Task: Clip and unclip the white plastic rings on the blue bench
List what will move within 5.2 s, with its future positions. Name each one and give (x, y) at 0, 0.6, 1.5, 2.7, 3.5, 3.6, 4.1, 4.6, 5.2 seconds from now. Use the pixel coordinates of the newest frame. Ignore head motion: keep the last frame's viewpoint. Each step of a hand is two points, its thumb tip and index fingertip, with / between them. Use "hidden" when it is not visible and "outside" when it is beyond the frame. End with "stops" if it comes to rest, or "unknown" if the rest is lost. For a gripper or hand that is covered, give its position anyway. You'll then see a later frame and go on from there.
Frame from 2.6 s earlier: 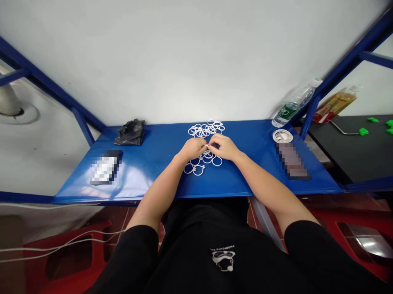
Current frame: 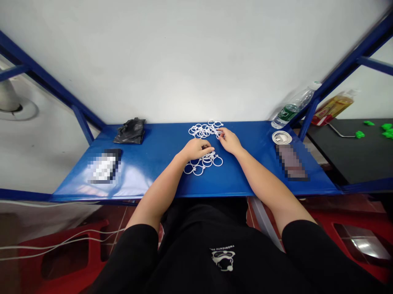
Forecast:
white plastic ring: (219, 133) (209, 136) (205, 136) (212, 147) (212, 147) (212, 147) hidden hidden hidden
white plastic ring: hidden hidden hidden (221, 137) (222, 140) (221, 139) (210, 142) stops
left hand: (214, 149)/(211, 150) (209, 140)/(209, 141) (201, 138)/(206, 138) (202, 143)/(210, 141) (205, 141)/(209, 134) (205, 140)/(209, 135) (208, 140)/(206, 146) (211, 142)/(207, 148) (212, 143)/(208, 147)
right hand: (220, 137)/(216, 130) (212, 142)/(208, 130) (210, 145)/(204, 132) (220, 137)/(219, 131) (222, 137)/(222, 135) (222, 136)/(223, 135) (210, 143)/(212, 142) (215, 143)/(211, 145) (216, 142)/(211, 144)

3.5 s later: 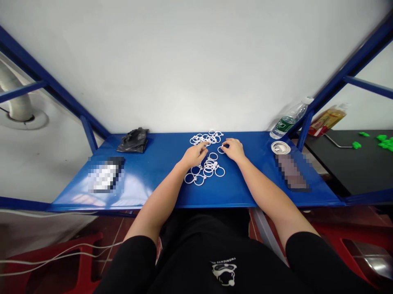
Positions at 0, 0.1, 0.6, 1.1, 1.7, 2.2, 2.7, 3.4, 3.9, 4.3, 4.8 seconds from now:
white plastic ring: (222, 149) (221, 148) (210, 151) (212, 152) (213, 152) (215, 152) (213, 156) hidden hidden hidden hidden
white plastic ring: hidden hidden hidden hidden (194, 141) (196, 142) (195, 147) (209, 148) stops
left hand: (205, 150)/(209, 143) (206, 150)/(209, 144) (208, 150)/(206, 155) (211, 152)/(207, 157) (212, 152)/(208, 156) (198, 145)/(198, 142) (197, 149)/(196, 149) (210, 150)/(210, 144) (207, 151)/(207, 153) (209, 153)/(207, 155) (206, 151)/(208, 152)
right hand: (222, 146)/(222, 145) (222, 145)/(222, 144) (210, 152)/(212, 151) (215, 152)/(211, 154) (216, 152)/(211, 153) (217, 148)/(211, 146) (216, 148)/(212, 147) (213, 147)/(212, 150) (211, 149)/(210, 152) (211, 149)/(214, 155) (210, 150)/(215, 156)

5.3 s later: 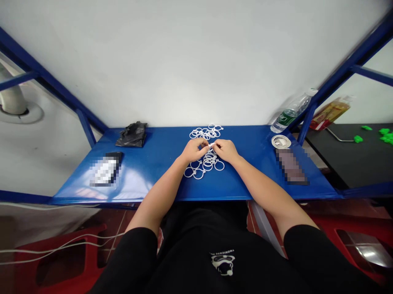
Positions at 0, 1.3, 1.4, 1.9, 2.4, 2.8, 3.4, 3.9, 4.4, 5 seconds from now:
white plastic ring: hidden hidden hidden hidden (213, 134) (213, 136) (210, 142) (207, 145) (206, 144) (202, 150)
left hand: (208, 147)/(208, 148) (206, 145)/(208, 146) (206, 145)/(208, 145) (200, 145)/(204, 146) (206, 150)/(211, 146) (206, 144)/(209, 140) (208, 144)/(211, 140) (203, 146)/(206, 148) (202, 144)/(206, 147) (194, 141)/(195, 135)
right hand: (213, 144)/(215, 150) (213, 143)/(215, 149) (212, 143)/(215, 149) (203, 151)/(207, 152) (216, 143)/(214, 136) (215, 139)/(213, 139) (213, 141)/(214, 145) (210, 144)/(209, 148) stops

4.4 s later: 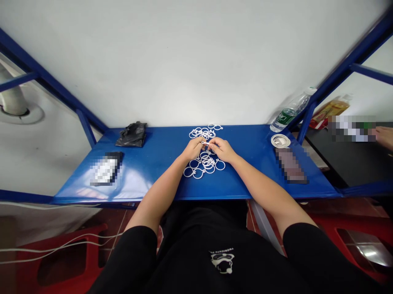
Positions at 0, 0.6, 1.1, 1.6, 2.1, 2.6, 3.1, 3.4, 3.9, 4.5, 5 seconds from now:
white plastic ring: (193, 134) (193, 134) (193, 137) (207, 140) (213, 142) (217, 150) (217, 150) (217, 150) hidden hidden hidden
white plastic ring: hidden hidden hidden hidden (192, 137) (192, 137) (191, 139) (195, 138) (210, 142) stops
left hand: (202, 144)/(205, 147) (193, 141)/(194, 135) (194, 139)/(194, 140) (208, 144)/(208, 145) (214, 149)/(212, 147) (210, 145)/(208, 148) (195, 141)/(191, 144) (201, 139)/(197, 140) (214, 148)/(210, 148) (213, 149)/(216, 146) (212, 149)/(214, 146)
right hand: (209, 144)/(208, 147) (209, 147)/(207, 146) (211, 145)/(209, 143) (212, 142)/(210, 136) (216, 142)/(210, 143) (221, 136)/(214, 132) (218, 137)/(214, 136) (217, 137)/(214, 135) (213, 142)/(208, 141) (218, 144)/(214, 144) (215, 143)/(209, 142)

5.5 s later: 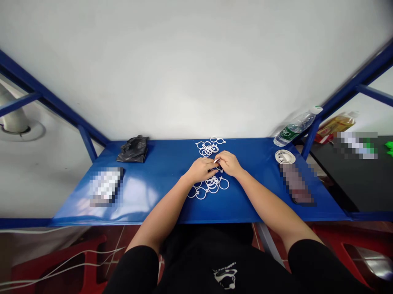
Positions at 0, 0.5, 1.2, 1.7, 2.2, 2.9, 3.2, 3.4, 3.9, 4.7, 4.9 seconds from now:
white plastic ring: (217, 162) (217, 162) (212, 157) (228, 168) stops
white plastic ring: (220, 141) (220, 141) (220, 141) (220, 141) (221, 140) (220, 141) (223, 148) (223, 150) (222, 152) (224, 155) (224, 155)
white plastic ring: (214, 140) (214, 140) (214, 140) (214, 140) (214, 140) (217, 141) (221, 148) (222, 149) (222, 152) (222, 149) (222, 149)
left hand: (217, 169)/(219, 166) (219, 171)/(220, 168) (212, 162)/(214, 160) (218, 168)/(214, 170) (216, 167)/(215, 165) (216, 166)/(215, 164) (216, 166)/(216, 165) (211, 160)/(211, 158) (210, 162)/(211, 160) (213, 165)/(212, 164) (213, 165)/(212, 164)
right hand: (221, 160)/(215, 162) (222, 161)/(215, 163) (223, 160)/(215, 155) (224, 149)/(225, 141) (224, 144)/(225, 143) (221, 146)/(217, 141) (223, 153)/(222, 151) (224, 153)/(222, 151) (222, 157)/(219, 152) (219, 159)/(219, 149) (219, 160)/(220, 148)

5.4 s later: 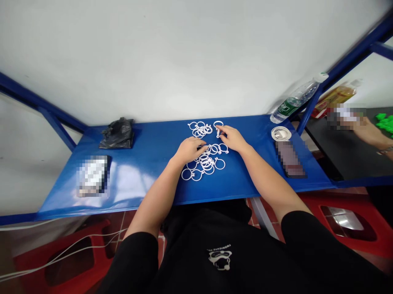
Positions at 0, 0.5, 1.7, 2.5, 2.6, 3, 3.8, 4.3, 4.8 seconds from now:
white plastic ring: (218, 133) (217, 133) (209, 143) hidden hidden hidden hidden hidden hidden
white plastic ring: (219, 125) (219, 125) (219, 125) (215, 132) (215, 133) (214, 140) (210, 147) (210, 143) (207, 148)
left hand: (207, 147)/(207, 146) (207, 147)/(206, 146) (208, 144)/(207, 146) (213, 151)/(210, 149) (213, 151)/(212, 147) (211, 147)/(211, 138) (211, 146)/(206, 150) (199, 137)/(199, 131) (198, 139)/(198, 138)
right hand: (221, 135)/(214, 126) (219, 137)/(214, 127) (211, 145)/(210, 146) (218, 136)/(213, 132) (219, 136)/(214, 134) (216, 143)/(215, 143) (213, 147)/(212, 150) (214, 142)/(207, 140) (211, 144)/(207, 143)

